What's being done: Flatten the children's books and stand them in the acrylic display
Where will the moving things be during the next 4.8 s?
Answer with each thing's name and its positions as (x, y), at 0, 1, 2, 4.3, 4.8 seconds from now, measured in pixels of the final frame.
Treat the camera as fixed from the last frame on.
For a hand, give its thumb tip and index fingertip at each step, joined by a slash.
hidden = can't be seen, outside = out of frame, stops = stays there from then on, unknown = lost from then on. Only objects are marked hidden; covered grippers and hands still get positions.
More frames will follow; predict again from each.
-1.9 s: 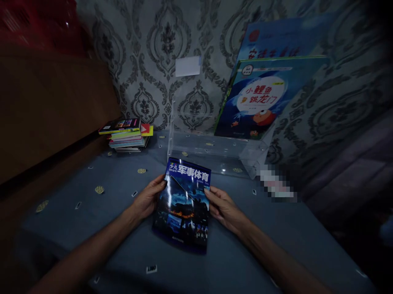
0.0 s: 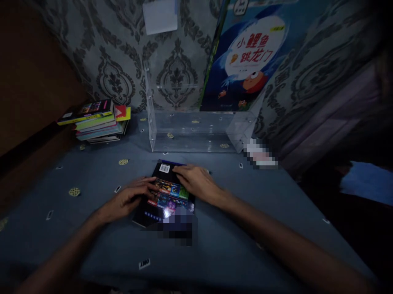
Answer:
dark blue military and sports book: (168, 198) (159, 191) (160, 198) (174, 186) (174, 186)
left hand: (146, 195)/(157, 199) (182, 208)/(175, 198) (161, 189)/(163, 182) unknown
right hand: (179, 176)/(171, 173) (199, 178)/(187, 172) (195, 181)/(185, 177) unknown

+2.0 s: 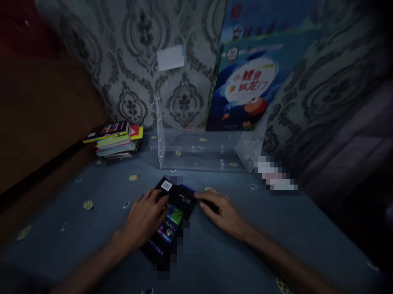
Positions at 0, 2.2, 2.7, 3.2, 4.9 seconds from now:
dark blue military and sports book: (166, 218) (181, 207) (181, 207) (177, 198) (183, 179)

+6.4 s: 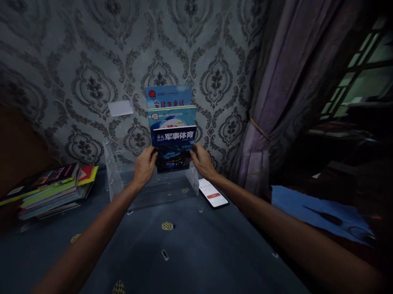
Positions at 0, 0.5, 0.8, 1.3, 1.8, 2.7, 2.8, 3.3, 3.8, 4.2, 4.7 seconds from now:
dark blue military and sports book: (174, 150) (176, 157) stops
left hand: (156, 152)/(158, 153) (159, 160)/(160, 159) (161, 161)/(161, 161) (160, 160)/(161, 163) (161, 158)/(161, 164) (162, 163)/(161, 163) (163, 163)/(161, 163) (132, 188)/(134, 180) (66, 178)/(57, 172) (61, 185)/(57, 182) (44, 202)/(56, 192)
right hand: (191, 151)/(188, 150) (193, 155)/(192, 149) (195, 156)/(193, 151) (195, 152)/(193, 149) (194, 145)/(194, 151) (197, 151)/(195, 153) (198, 153)/(196, 154) (169, 208)/(168, 207) (144, 241)/(144, 239) (143, 240)/(144, 241) (143, 244)/(144, 243)

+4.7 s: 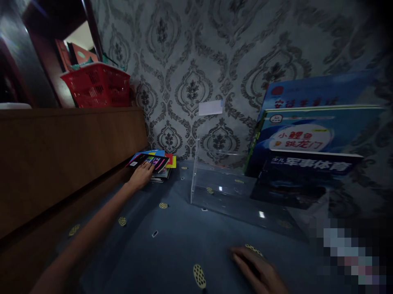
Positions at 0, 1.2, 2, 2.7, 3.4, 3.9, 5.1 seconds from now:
pink and purple mystery exploration book: (147, 163) (183, 245) (188, 252) outside outside outside (209, 231)
left hand: (151, 172)/(156, 168) (183, 242)/(186, 230) (169, 227)/(172, 218) outside outside outside (185, 196)/(191, 202)
right hand: (235, 257)/(227, 254) (192, 251)/(185, 235) (215, 252)/(211, 235) (225, 267)/(228, 284) (167, 271)/(160, 248) (199, 284)/(189, 254) (229, 253)/(228, 267)

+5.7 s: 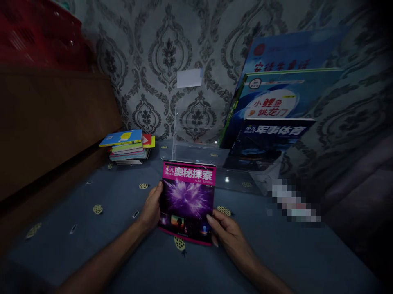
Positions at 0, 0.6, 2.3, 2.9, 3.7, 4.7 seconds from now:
pink and purple mystery exploration book: (187, 203) (186, 203) (185, 201) (205, 195) (208, 201) (193, 231)
left hand: (164, 180)/(170, 181) (163, 180)/(172, 179) (160, 181)/(167, 180) (184, 186)/(184, 185) (193, 185)/(189, 178) (219, 257)/(216, 242)
right hand: (205, 214)/(205, 227) (205, 215)/(204, 226) (207, 214)/(205, 224) (241, 204)/(223, 194) (242, 205)/(230, 208) (227, 215)/(219, 215)

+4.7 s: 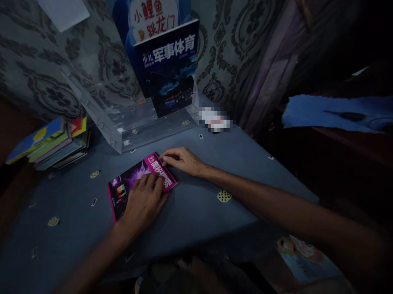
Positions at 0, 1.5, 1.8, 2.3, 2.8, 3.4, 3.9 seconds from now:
pink and purple mystery exploration book: (140, 186) (134, 187) (131, 190) (131, 188) (138, 189) (134, 191) (135, 169)
left hand: (167, 190)/(164, 181) (118, 228)/(113, 201) (117, 230)/(117, 210) (111, 230)/(116, 215) (129, 177)/(127, 167) (117, 165)/(123, 174) (99, 154)/(111, 166)
right hand: (163, 158)/(158, 162) (154, 195)/(149, 185) (139, 209)/(135, 199) (131, 214)/(127, 209) (144, 201)/(143, 200) (161, 177)/(161, 176) (161, 151)/(169, 146)

